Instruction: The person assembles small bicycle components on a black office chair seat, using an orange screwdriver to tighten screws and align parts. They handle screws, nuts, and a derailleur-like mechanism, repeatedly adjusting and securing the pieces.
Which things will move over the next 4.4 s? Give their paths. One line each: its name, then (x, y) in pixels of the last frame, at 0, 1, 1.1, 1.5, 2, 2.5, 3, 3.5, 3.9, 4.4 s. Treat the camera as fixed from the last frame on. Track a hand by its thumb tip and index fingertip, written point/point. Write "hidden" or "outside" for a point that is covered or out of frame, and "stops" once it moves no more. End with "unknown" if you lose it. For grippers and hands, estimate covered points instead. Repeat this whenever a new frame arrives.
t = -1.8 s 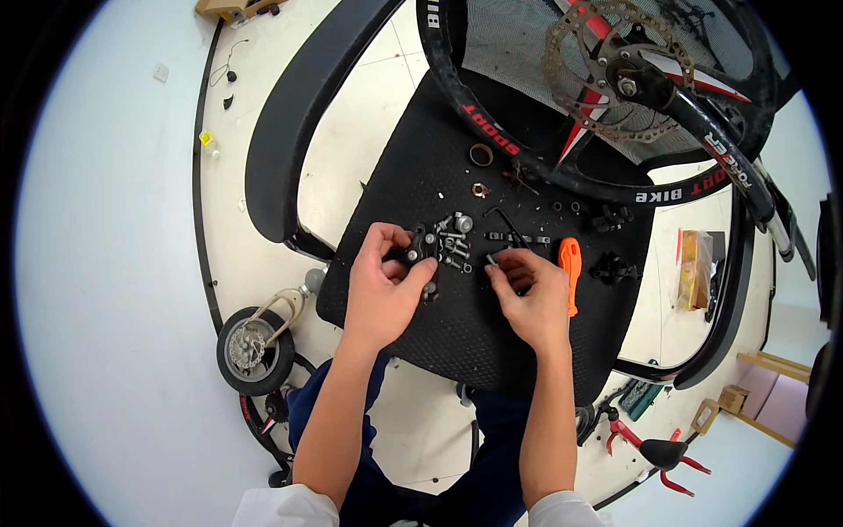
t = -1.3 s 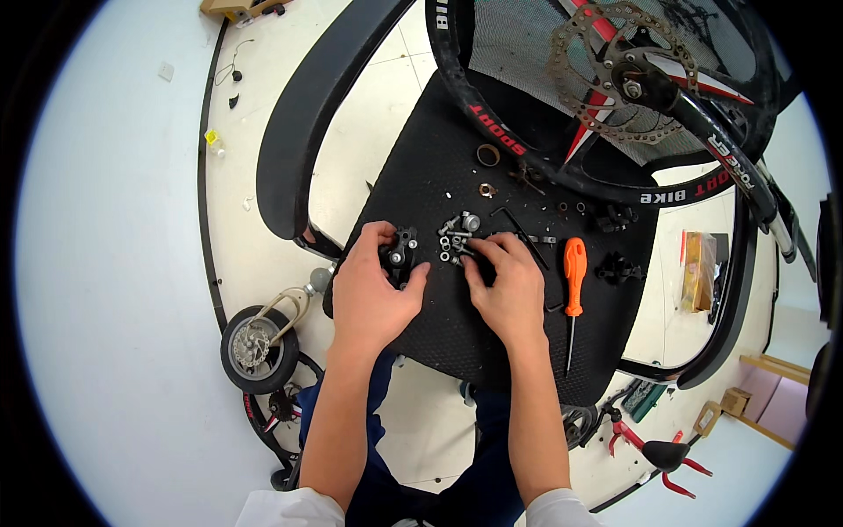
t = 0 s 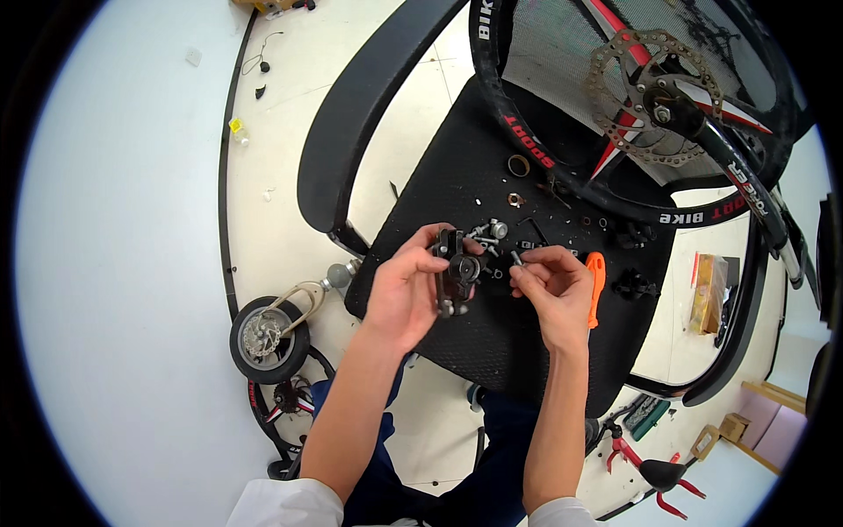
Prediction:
black brake caliper: (456, 271) (457, 291) (457, 288) (457, 279) (436, 289) (462, 259) (468, 254) (451, 252) (455, 257) (515, 278)
long silver bolt: (516, 260) (505, 275) (509, 274) (513, 280) (488, 289) (521, 267) (529, 270) (553, 270) (582, 267) (574, 269)
left hand: (436, 260)/(456, 228) (451, 251)/(464, 251) (477, 256)/(478, 260) (494, 273)/(491, 274) (470, 293)/(467, 294) (475, 255)/(469, 249) (478, 256)/(474, 242) (467, 258)/(461, 243) (477, 260)/(471, 251) (528, 285)/(524, 272)
right hand: (515, 270)/(518, 256) (507, 287)/(508, 263) (508, 286)/(510, 265) (504, 290)/(505, 268) (495, 298)/(494, 277) (532, 273)/(533, 262) (539, 277)/(540, 267) (563, 276)/(564, 267) (590, 274)/(590, 265) (581, 276)/(582, 265)

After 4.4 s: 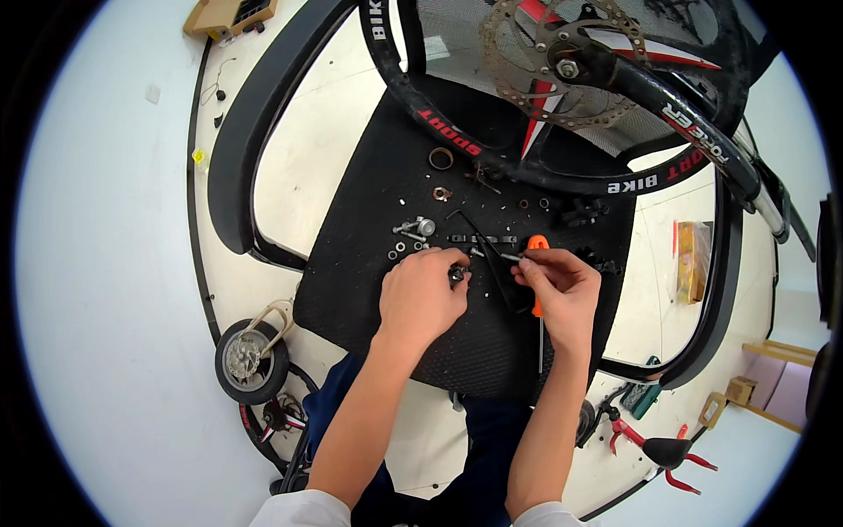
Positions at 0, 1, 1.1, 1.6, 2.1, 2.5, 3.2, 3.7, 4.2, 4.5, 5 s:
black brake caliper: (456, 274) (449, 275) (447, 276) (338, 254) (378, 261) (385, 261) (399, 261) (404, 260) (422, 291) (426, 289) (430, 284)
long silver bolt: (511, 257) (492, 268) (490, 267) (525, 258) (520, 257) (463, 255) (456, 256) (456, 259) (455, 261) (452, 262) (451, 270)
left hand: (470, 279)/(464, 267) (483, 280)/(479, 261) (485, 281)/(480, 262) (377, 243)/(374, 233) (392, 261)/(387, 255) (423, 257)/(418, 253) (443, 258)/(437, 256) (427, 273)/(423, 236) (412, 264)/(439, 254) (417, 263)/(442, 254) (430, 272)/(441, 260)
right hand: (524, 263)/(526, 251) (496, 269)/(493, 262) (495, 269)/(491, 263) (538, 258)/(533, 247) (533, 253)/(528, 240) (479, 260)/(477, 246) (469, 261)/(470, 247) (471, 261)/(470, 248) (468, 267)/(468, 251) (456, 273)/(461, 255) (457, 279)/(455, 260)

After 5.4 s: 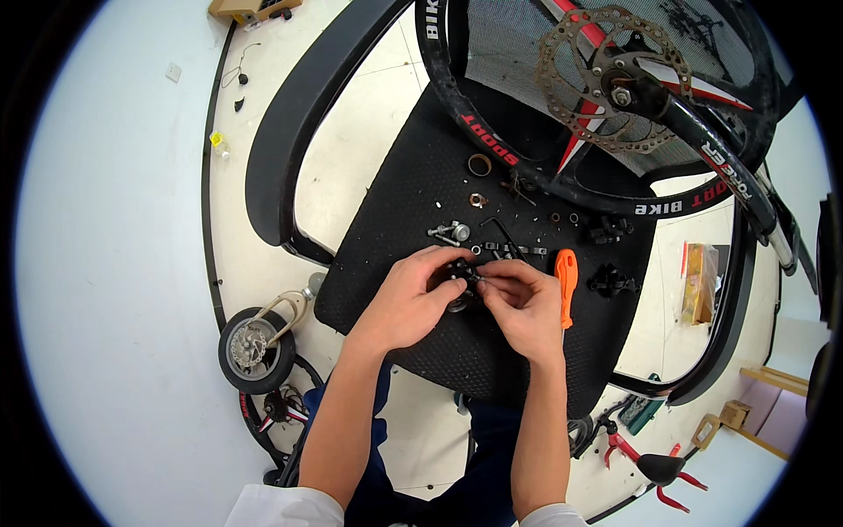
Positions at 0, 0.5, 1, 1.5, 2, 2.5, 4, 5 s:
black brake caliper: (458, 283) (432, 303) (432, 303) (428, 303) (423, 304) (424, 303) (477, 297) (482, 291)
long silver bolt: (476, 278) (447, 299) (447, 301) (446, 298) (442, 299) (440, 295) (497, 292) hidden
left hand: (459, 284)/(468, 258) (444, 308)/(444, 289) (444, 312)/(446, 295) (438, 311)/(440, 285) (434, 311)/(430, 291) (432, 311)/(432, 287) (473, 290)/(487, 271) (478, 277)/(489, 260)
right hand: (482, 287)/(479, 273) (459, 305)/(457, 293) (482, 262)/(478, 247) (462, 305)/(461, 291) (455, 310)/(457, 291) (452, 305)/(455, 290) (491, 305)/(500, 288) (499, 283)/(503, 298)

